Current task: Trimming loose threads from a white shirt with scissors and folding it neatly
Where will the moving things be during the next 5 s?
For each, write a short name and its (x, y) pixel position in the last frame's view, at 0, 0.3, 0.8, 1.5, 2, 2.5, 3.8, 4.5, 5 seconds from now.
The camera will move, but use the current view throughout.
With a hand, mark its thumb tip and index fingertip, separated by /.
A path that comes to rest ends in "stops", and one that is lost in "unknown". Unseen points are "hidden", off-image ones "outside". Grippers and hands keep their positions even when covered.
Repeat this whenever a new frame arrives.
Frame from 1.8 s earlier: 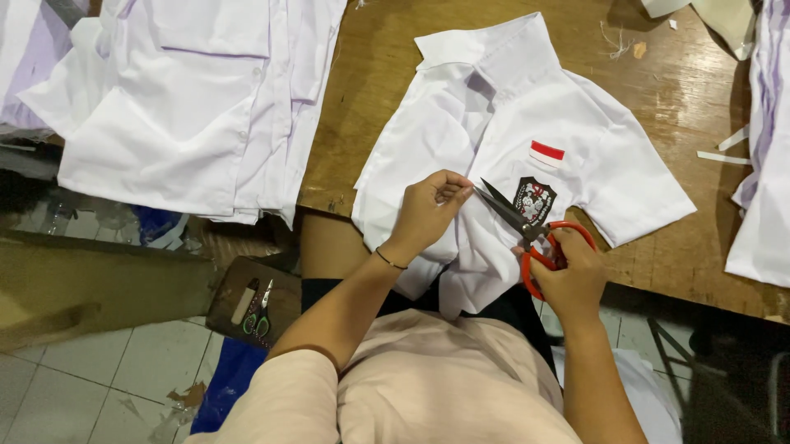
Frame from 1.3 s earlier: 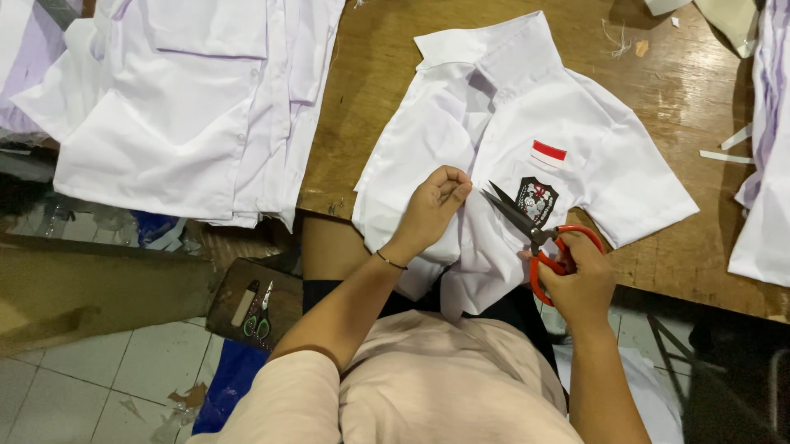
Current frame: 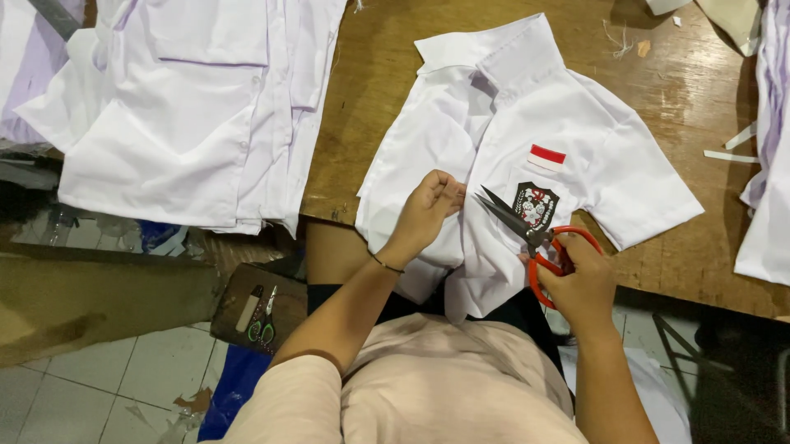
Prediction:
left hand: (453, 184)/(459, 186) (466, 200)/(460, 185) (472, 203)/(469, 178) (480, 202)/(477, 181) (483, 204)/(477, 158) (485, 207)/(463, 144) (482, 200)/(467, 149) (486, 206)/(463, 145) (488, 205)/(461, 143)
right hand: (536, 263)/(549, 241) (530, 257)/(544, 238) (548, 266)/(561, 244) (546, 263)/(566, 245) (548, 263)/(562, 241) (543, 257)/(559, 239) (543, 260)/(560, 238) (540, 260)/(559, 240) (545, 256)/(563, 246)

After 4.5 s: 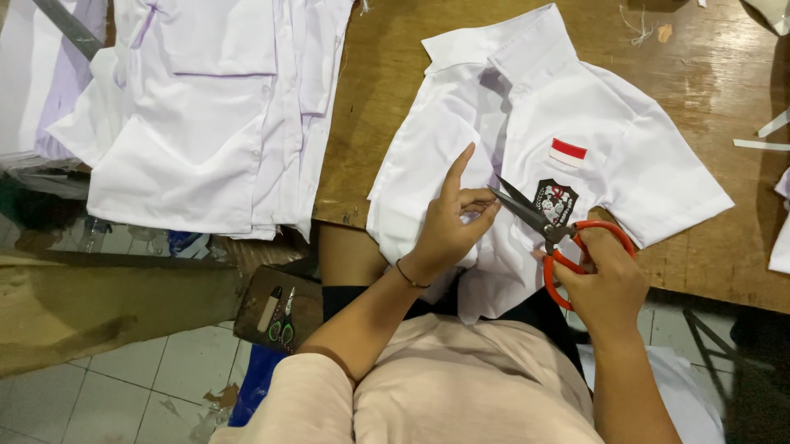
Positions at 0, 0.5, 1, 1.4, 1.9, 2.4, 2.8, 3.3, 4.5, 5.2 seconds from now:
red-handled scissors: (553, 233) (554, 236) (565, 227) (563, 185) (561, 131) (584, 126) (632, 69) (603, 109) (532, 175) (547, 234)
left hand: (496, 208)/(470, 147) (496, 208)/(467, 145) (489, 204)/(468, 150) (499, 215)/(488, 156) (505, 193)/(496, 151) (487, 179)/(484, 170) (509, 215)/(515, 201) (492, 219)/(489, 205) (478, 189)/(485, 184) (475, 185)/(478, 183)
right hand: (554, 260)/(574, 240) (559, 256)/(579, 246) (553, 247)/(574, 242) (536, 208)/(558, 204) (517, 180)/(545, 162) (532, 170)/(561, 160) (562, 113)/(601, 102) (568, 129)/(586, 143) (512, 209)/(540, 199) (541, 256)/(561, 242)

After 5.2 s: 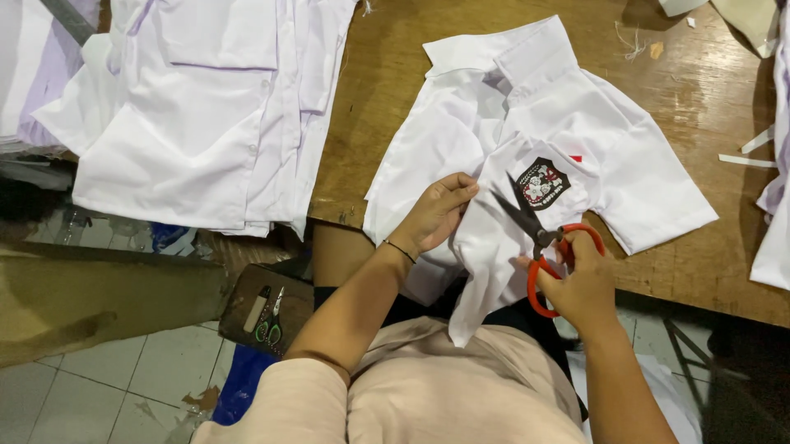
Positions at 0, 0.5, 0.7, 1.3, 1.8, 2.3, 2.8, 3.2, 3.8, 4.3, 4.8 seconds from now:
red-handled scissors: (543, 238) (529, 233) (530, 235) (530, 234) (532, 233) (540, 190) (602, 140) (562, 135) (568, 188) (541, 255) (539, 256)
left hand: (473, 188)/(477, 186) (475, 195)/(480, 186) (478, 197)/(483, 188) (478, 197)/(482, 189) (481, 197)/(483, 189) (495, 215)/(498, 198) (503, 231)/(507, 216) (500, 220)/(496, 203) (492, 196)/(495, 197) (492, 210)/(496, 200) (484, 220)/(491, 198)
right hand: (537, 260)/(557, 246) (537, 254)/(554, 244) (534, 255)/(555, 247) (526, 261)/(550, 248) (528, 247)/(553, 243) (520, 215)/(547, 208) (556, 169)/(586, 164) (552, 175)/(569, 158) (541, 215)/(572, 204) (535, 279)/(565, 255) (534, 277)/(562, 262)

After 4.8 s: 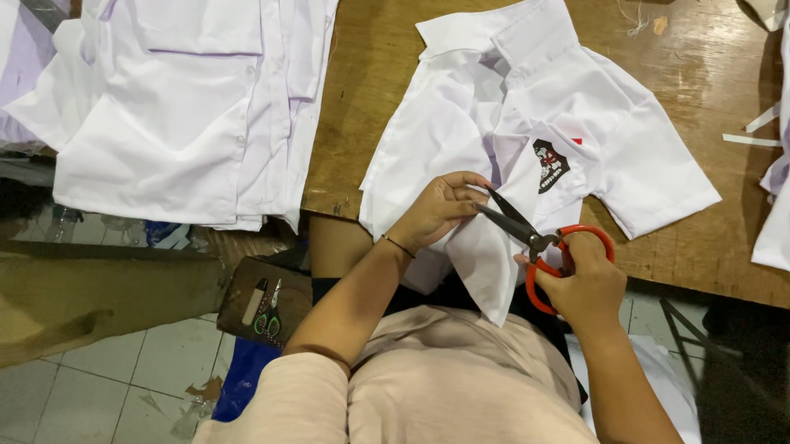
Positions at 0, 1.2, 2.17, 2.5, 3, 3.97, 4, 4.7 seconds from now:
red-handled scissors: (538, 243) (545, 253) (550, 250) (568, 211) (587, 137) (602, 130) (602, 130) (569, 232)
left hand: (482, 207)/(489, 184) (484, 215)/(492, 171) (484, 209)/(490, 164) (489, 205)/(493, 172) (498, 206)/(505, 182) (471, 197)/(471, 192) (469, 195)/(469, 191) (455, 192)/(455, 192)
right hand: (534, 264)/(562, 248) (546, 276)/(554, 249) (534, 274)/(558, 253) (533, 229)/(553, 227) (536, 165)/(566, 163) (557, 151)/(585, 151) (557, 151)/(585, 151) (556, 253)/(584, 247)

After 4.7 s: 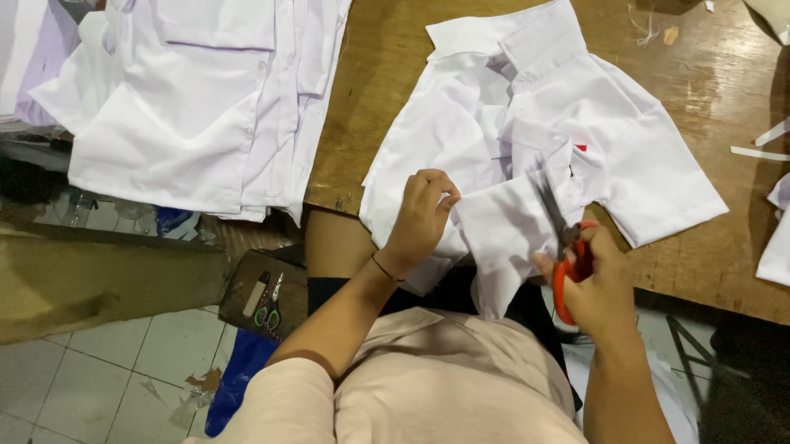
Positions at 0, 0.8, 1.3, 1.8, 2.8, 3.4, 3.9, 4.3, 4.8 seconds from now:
red-handled scissors: (567, 237) (511, 240) (502, 231) (500, 230) (532, 225) (538, 236) (530, 256) stops
left hand: (453, 191)/(454, 192) (450, 189)/(449, 193) (450, 195)/(447, 196) (448, 194)/(445, 197) (440, 214)/(439, 201) (463, 198)/(453, 187) (472, 209)/(469, 215) (473, 213)/(469, 226) (482, 218)/(474, 225)
right hand: (553, 257)/(582, 252) (513, 265)/(537, 242) (504, 252)/(526, 232) (505, 253)/(523, 237) (518, 249)/(541, 234) (511, 266)/(544, 245) (527, 281)/(553, 256) (531, 276)/(549, 255) (535, 273)/(551, 258)

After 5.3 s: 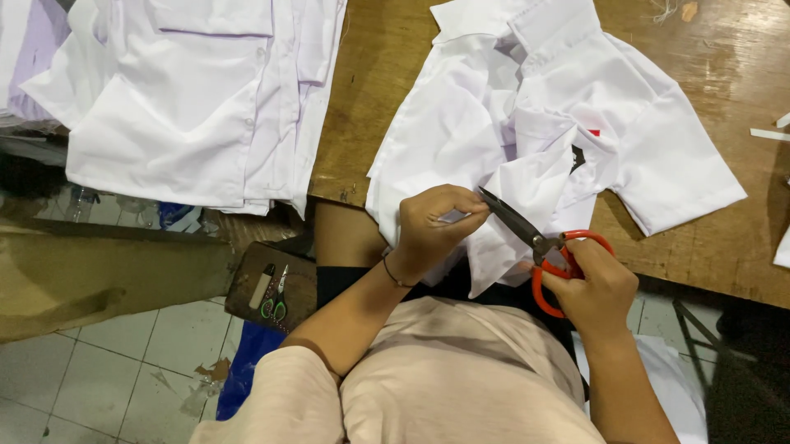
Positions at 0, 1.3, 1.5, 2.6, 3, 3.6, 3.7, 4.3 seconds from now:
red-handled scissors: (542, 245) (531, 199) (529, 198) (530, 192) (566, 177) (634, 103) (651, 91) (644, 60)
left hand: (488, 208)/(481, 211) (457, 194)/(452, 195) (465, 200)/(458, 201) (445, 189)/(444, 160) (453, 212)/(450, 203) (471, 194)/(463, 173) (488, 174)/(477, 143) (559, 116)/(548, 89)
right hand: (538, 262)/(561, 251) (508, 221)/(526, 216) (506, 220)/(525, 215) (507, 216)/(522, 212) (538, 202)/(563, 194) (622, 135)/(639, 132) (640, 121)/(656, 128) (645, 81)/(670, 74)

